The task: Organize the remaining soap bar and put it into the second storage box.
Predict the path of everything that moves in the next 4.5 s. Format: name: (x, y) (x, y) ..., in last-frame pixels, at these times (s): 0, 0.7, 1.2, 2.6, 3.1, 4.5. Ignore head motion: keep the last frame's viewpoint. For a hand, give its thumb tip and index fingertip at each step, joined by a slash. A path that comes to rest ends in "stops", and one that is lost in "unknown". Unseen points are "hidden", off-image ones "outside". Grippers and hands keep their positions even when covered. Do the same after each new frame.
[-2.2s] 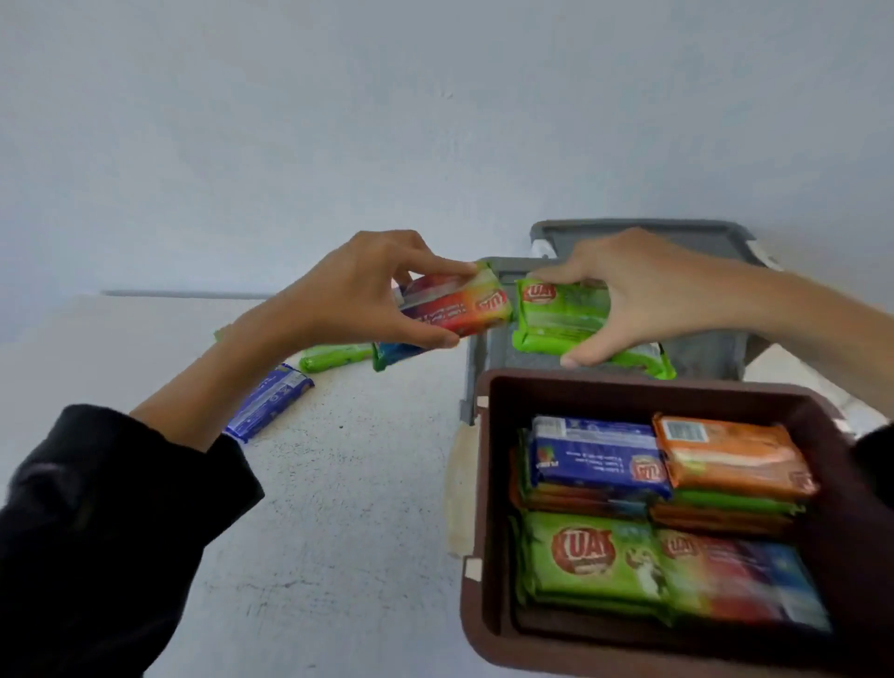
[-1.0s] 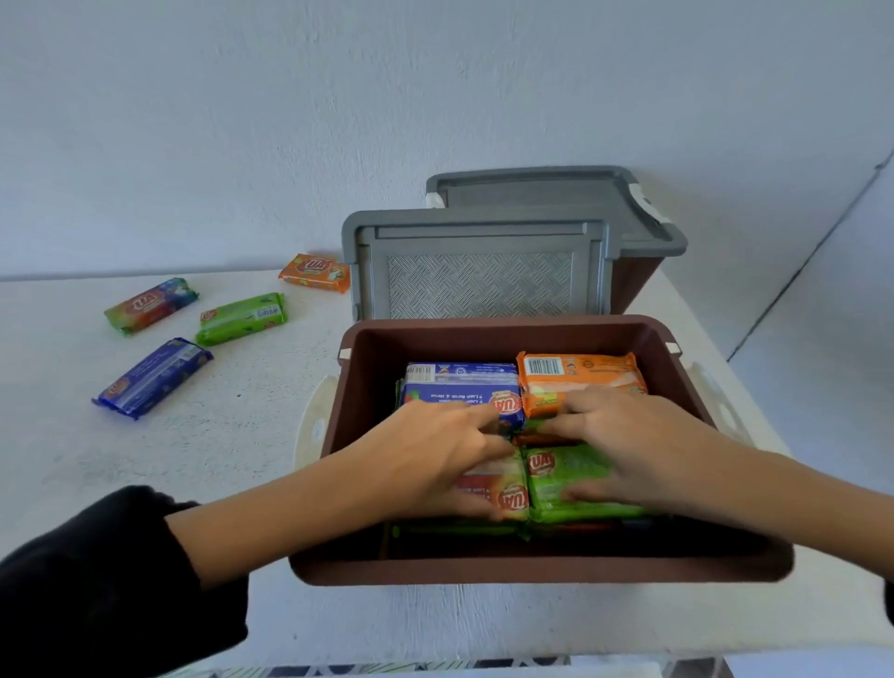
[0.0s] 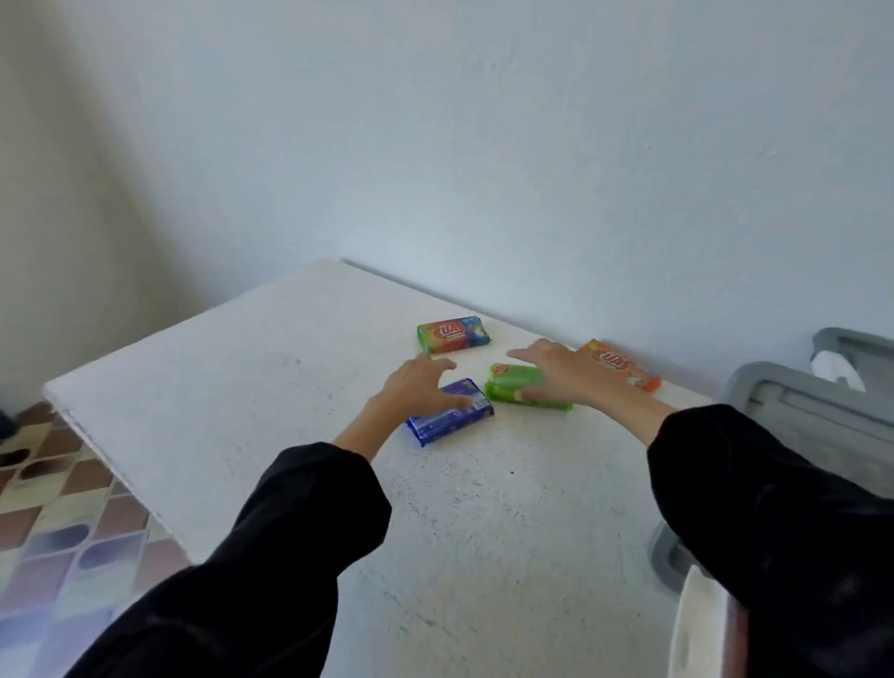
blue-wrapped soap bar: (450, 414) (519, 362) outside outside stops
green-wrapped soap bar: (527, 386) (619, 330) outside hidden hidden outside
rainbow-wrapped soap bar: (453, 334) (453, 334) (453, 334) hidden (460, 332) outside
orange-wrapped soap bar: (620, 366) (620, 366) (620, 366) (620, 366) (603, 369) outside
left hand: (473, 400)/(453, 363) (542, 378)/(545, 324) outside (573, 330)/(581, 303) (471, 356)/(469, 326) outside
right hand: (513, 393)/(507, 347) (594, 352)/(587, 286) outside (639, 363)/(632, 313) (584, 382)/(588, 339) outside

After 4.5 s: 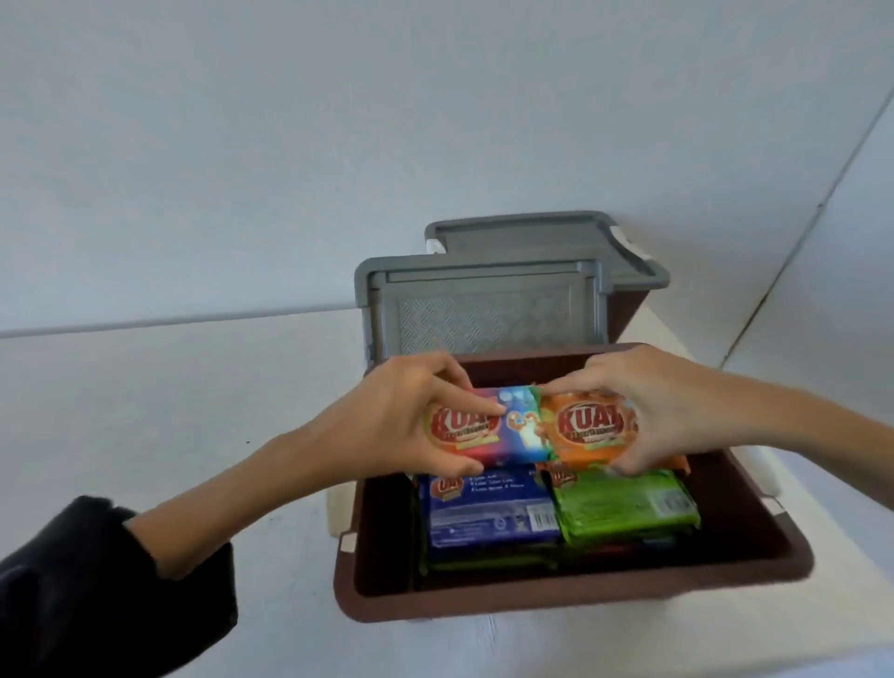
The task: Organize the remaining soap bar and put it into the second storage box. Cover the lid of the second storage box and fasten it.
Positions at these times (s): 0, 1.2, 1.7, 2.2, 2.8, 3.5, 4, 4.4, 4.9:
rainbow-wrapped soap bar: (478, 426) (484, 495) (484, 495) (484, 495) hidden hidden hidden hidden hidden
orange-wrapped soap bar: (608, 426) (628, 487) (628, 487) (628, 487) hidden hidden hidden hidden hidden
gray patterned box lid: (485, 319) (485, 319) (475, 304) (524, 187) (526, 407) (516, 407) stops
left hand: (486, 467)/(509, 406) (433, 334)/(402, 258) (411, 315)/(387, 204) (453, 162)/outside (480, 398)/(425, 332) (444, 375)/(432, 345) (435, 355)/(432, 339) (463, 384)/(430, 343) (474, 423)/(431, 364)
right hand: (593, 476)/(524, 380) (550, 332)/(557, 249) (573, 288)/(572, 204) (701, 143)/outside (626, 382)/(629, 317) (618, 381)/(625, 326) (627, 372)/(627, 325) (608, 367)/(602, 328) (634, 412)/(634, 356)

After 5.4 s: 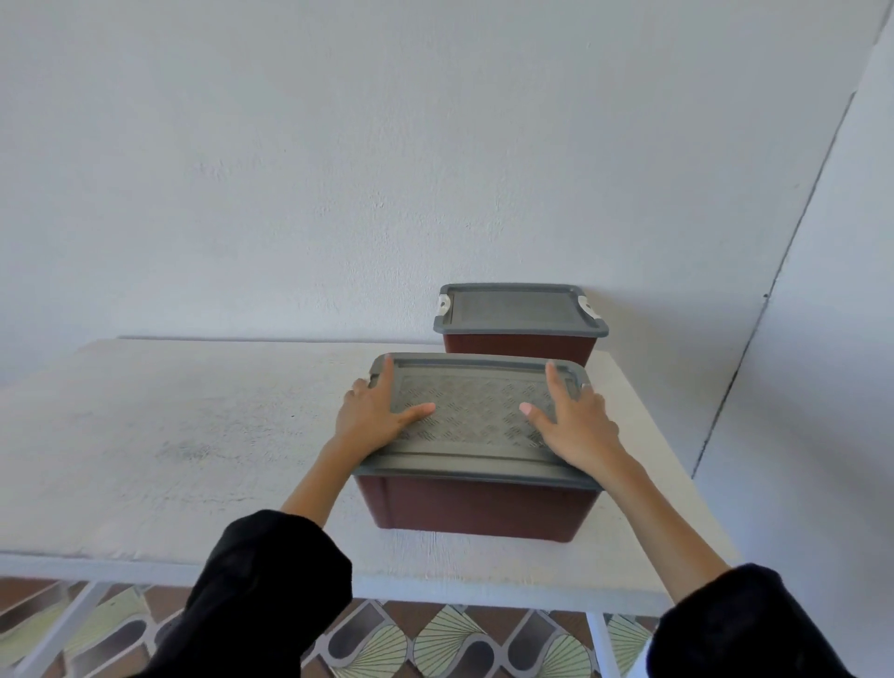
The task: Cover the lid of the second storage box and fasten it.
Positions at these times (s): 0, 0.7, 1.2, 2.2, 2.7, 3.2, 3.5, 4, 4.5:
gray patterned box lid: (478, 412) (476, 413) (482, 415) (412, 417) (320, 415) (305, 411) (308, 407) (330, 357) (350, 316)
brown storage box: (476, 496) (476, 496) (476, 496) (420, 509) (348, 505) (353, 494) (356, 494) (366, 440) (376, 389)
left hand: (439, 402)/(389, 352) (428, 385)/(402, 352) (430, 399)/(414, 369) (351, 402)/(345, 373) (257, 402)/(258, 375) (283, 424)/(299, 395) (283, 420)/(301, 394) (310, 369)/(322, 349) (336, 324)/(346, 311)
right hand: (522, 403)/(550, 360) (521, 398)/(538, 363) (524, 401)/(550, 370) (447, 407)/(479, 373) (347, 405)/(390, 370) (290, 422)/(307, 404) (295, 416)/(305, 399) (323, 366)/(329, 355) (347, 322)/(348, 319)

